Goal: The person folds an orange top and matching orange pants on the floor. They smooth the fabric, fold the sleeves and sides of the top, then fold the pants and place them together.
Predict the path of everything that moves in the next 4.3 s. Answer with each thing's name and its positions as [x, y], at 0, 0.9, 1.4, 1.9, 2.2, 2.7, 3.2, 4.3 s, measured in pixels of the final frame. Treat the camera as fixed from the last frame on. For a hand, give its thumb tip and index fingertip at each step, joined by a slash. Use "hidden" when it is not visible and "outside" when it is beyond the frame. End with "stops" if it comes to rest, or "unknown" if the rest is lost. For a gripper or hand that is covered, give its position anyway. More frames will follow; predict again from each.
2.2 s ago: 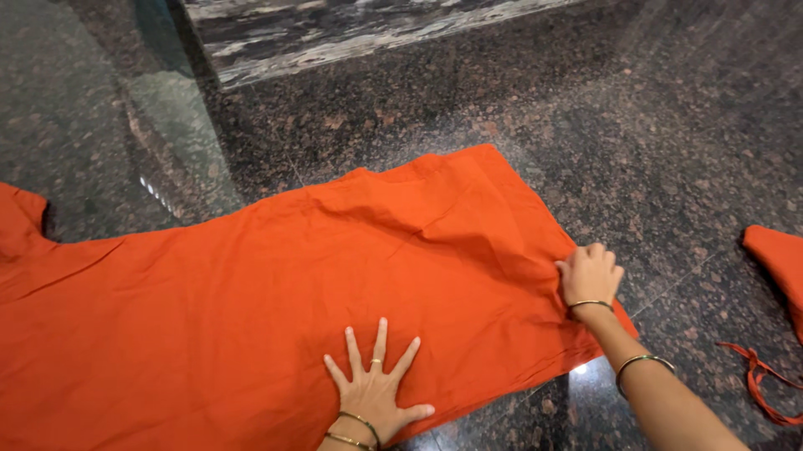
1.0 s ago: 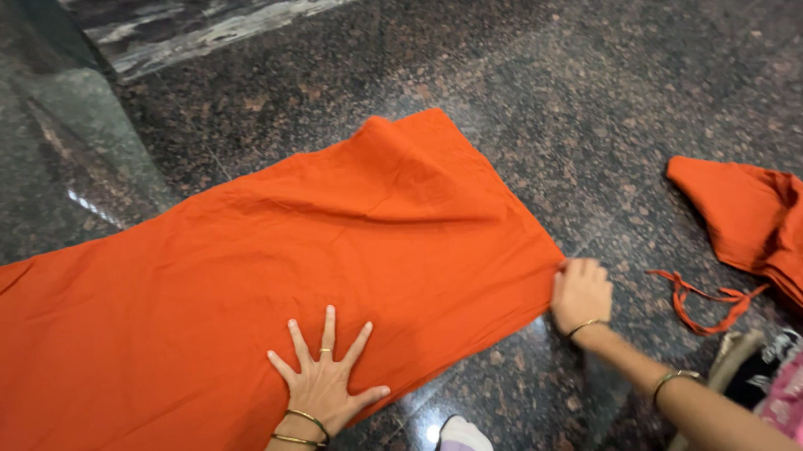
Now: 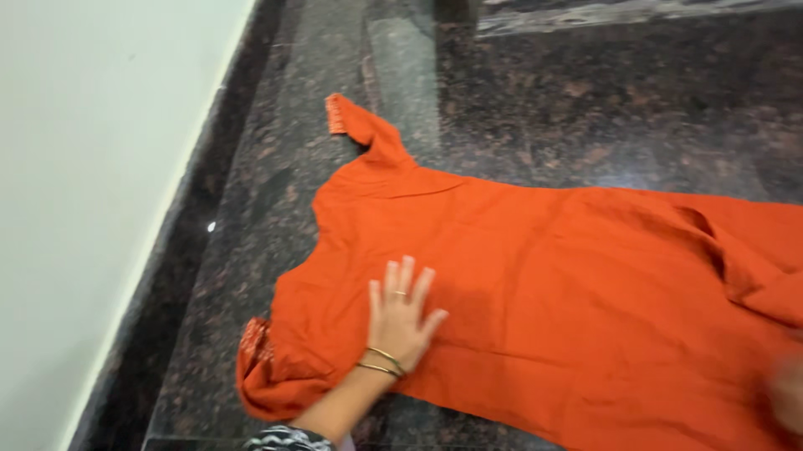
orange top with white patterned trim: [552, 313] [468, 302] [474, 265] [474, 265] [487, 246] [531, 217] [531, 204] [512, 221]
left hand: [442, 315]/[428, 272] [257, 383]/[255, 385] [382, 273]/[374, 229] [338, 227]/[361, 191] [532, 260]/[539, 226] [591, 234]/[603, 225] [624, 183]/[626, 165] [607, 180]/[627, 169]

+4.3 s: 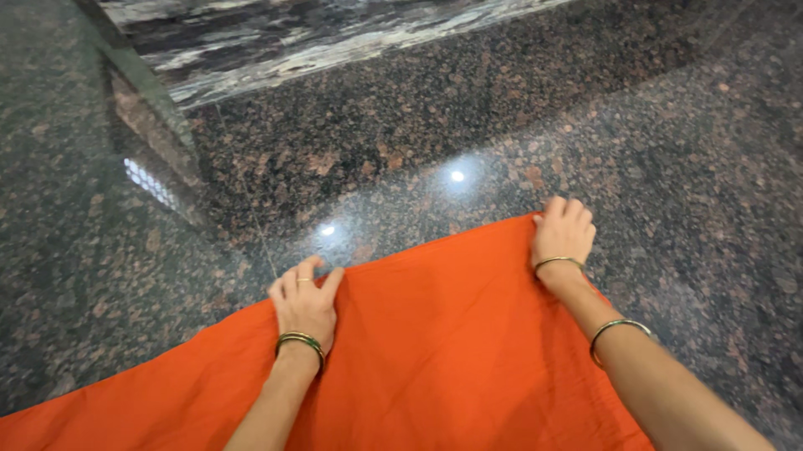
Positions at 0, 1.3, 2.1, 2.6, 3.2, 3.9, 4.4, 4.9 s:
orange top with white patterned trim: [213, 438] [276, 411] [276, 411] [276, 411] [276, 411] [276, 411] [270, 449] outside
left hand: [324, 294]/[339, 272] outside outside outside outside outside outside outside
right hand: [533, 214]/[547, 207] [456, 302]/[459, 262] [309, 323]/[312, 274] outside outside outside outside outside

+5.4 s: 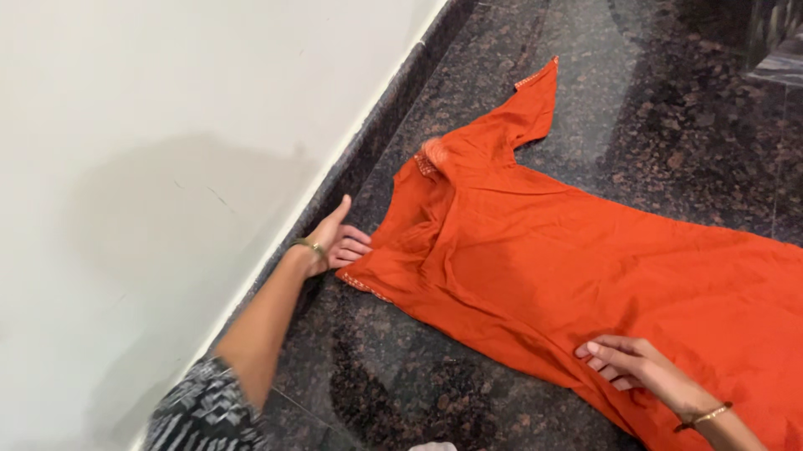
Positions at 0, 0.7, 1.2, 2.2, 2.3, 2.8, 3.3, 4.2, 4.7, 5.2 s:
orange top with white patterned trim: [646, 319] [682, 317] [657, 306] [632, 311] [621, 302] [617, 303] [646, 318] [646, 318] [629, 324] [627, 323]
left hand: [353, 198]/[369, 244] [379, 267]/[385, 250] [619, 409]/[642, 400] [619, 349]/[599, 343] [613, 347]/[595, 341] [602, 358]/[592, 343] [642, 413]/[674, 386] [429, 302]/[404, 259] [416, 280]/[407, 261] [407, 261]/[398, 252]
right hand: [594, 357]/[586, 355] [659, 429]/[659, 389] outside outside outside outside outside [581, 357]/[611, 319] [548, 342]/[573, 304] [541, 342]/[557, 313]

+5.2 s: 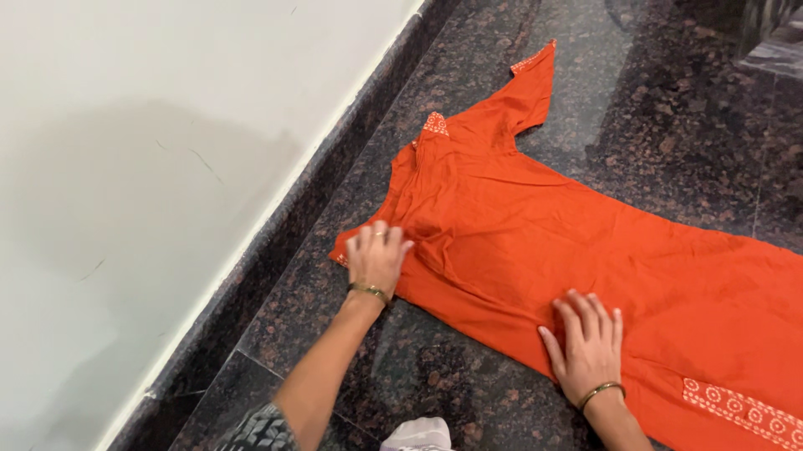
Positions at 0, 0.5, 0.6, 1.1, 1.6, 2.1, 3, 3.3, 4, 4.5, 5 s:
orange top with white patterned trim: [627, 311] [619, 305] [616, 306] [611, 289] [609, 282] [613, 281] [624, 307] [630, 308] [632, 307] [636, 308] [629, 309]
left hand: [408, 243]/[398, 234] [417, 288]/[367, 241] [414, 288]/[366, 249] [398, 277]/[368, 259] [397, 281]/[349, 241] [399, 281]/[347, 242] [451, 225]/[426, 217] [450, 230]/[448, 207] [425, 195]/[425, 202] [484, 169]/[474, 178] [438, 264]/[427, 246]
right hand: [542, 328]/[559, 300] [452, 279]/[451, 269] [435, 284]/[426, 271] [427, 185]/[439, 191] [486, 130]/[506, 123] [537, 107]/[561, 96] [480, 238]/[484, 231] [495, 251]/[489, 242] [509, 237]/[523, 224] [535, 177]/[531, 181] [515, 112]/[510, 109]

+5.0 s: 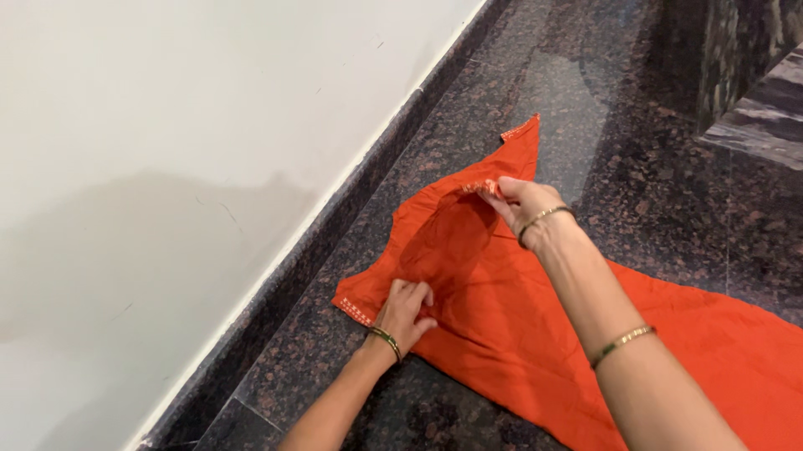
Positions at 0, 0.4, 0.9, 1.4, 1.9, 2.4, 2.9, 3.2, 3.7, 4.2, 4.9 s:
orange top with white patterned trim: [615, 361] [610, 360] [616, 362] [622, 361] [628, 369] [644, 368] [644, 368] [644, 368] [642, 369] [663, 388] [645, 404]
left hand: [436, 318]/[426, 300] [441, 351]/[434, 309] [390, 311]/[375, 288] [376, 322]/[390, 315] [469, 362]/[477, 321] [461, 348]/[464, 304] [441, 350]/[450, 302] [510, 282]/[522, 260] [548, 256]/[551, 244] [540, 274]/[554, 275] [584, 342]/[596, 329]
right hand: [501, 182]/[497, 180] [456, 186]/[457, 185] [570, 351]/[571, 296] [564, 397]/[594, 354] [579, 390]/[585, 367] [584, 400]/[628, 366] [626, 411]/[674, 389] [724, 345]/[731, 312] [801, 373]/[801, 346] outside outside

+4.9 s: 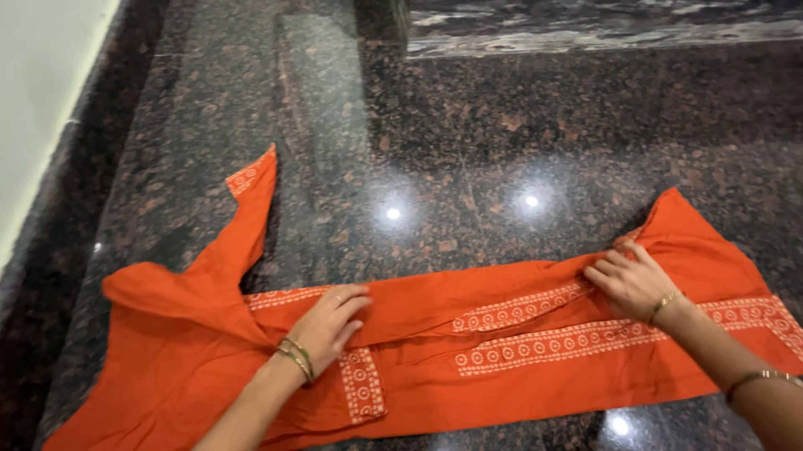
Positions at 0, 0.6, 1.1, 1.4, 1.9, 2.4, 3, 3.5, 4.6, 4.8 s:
orange top with white patterned trim: [414, 355] [419, 343] [417, 340] [415, 339] [416, 340] [420, 341] [420, 341] [420, 341] [377, 340] [374, 340]
left hand: [355, 323]/[362, 302] [387, 323]/[395, 284] [384, 331]/[409, 308] [381, 338]/[408, 316] [377, 343]/[402, 321] [425, 336]/[438, 301] [429, 341]/[431, 292] [279, 345]/[278, 333] [146, 294]/[145, 298] [137, 299]/[133, 304]
right hand: [601, 287]/[587, 268] [673, 205]/[663, 200] [746, 268]/[739, 259] [772, 278]/[760, 274] [789, 300]/[776, 295] [585, 284]/[624, 264] [598, 247]/[652, 229] [410, 290]/[432, 260] [244, 296]/[221, 292] [252, 302]/[260, 291]

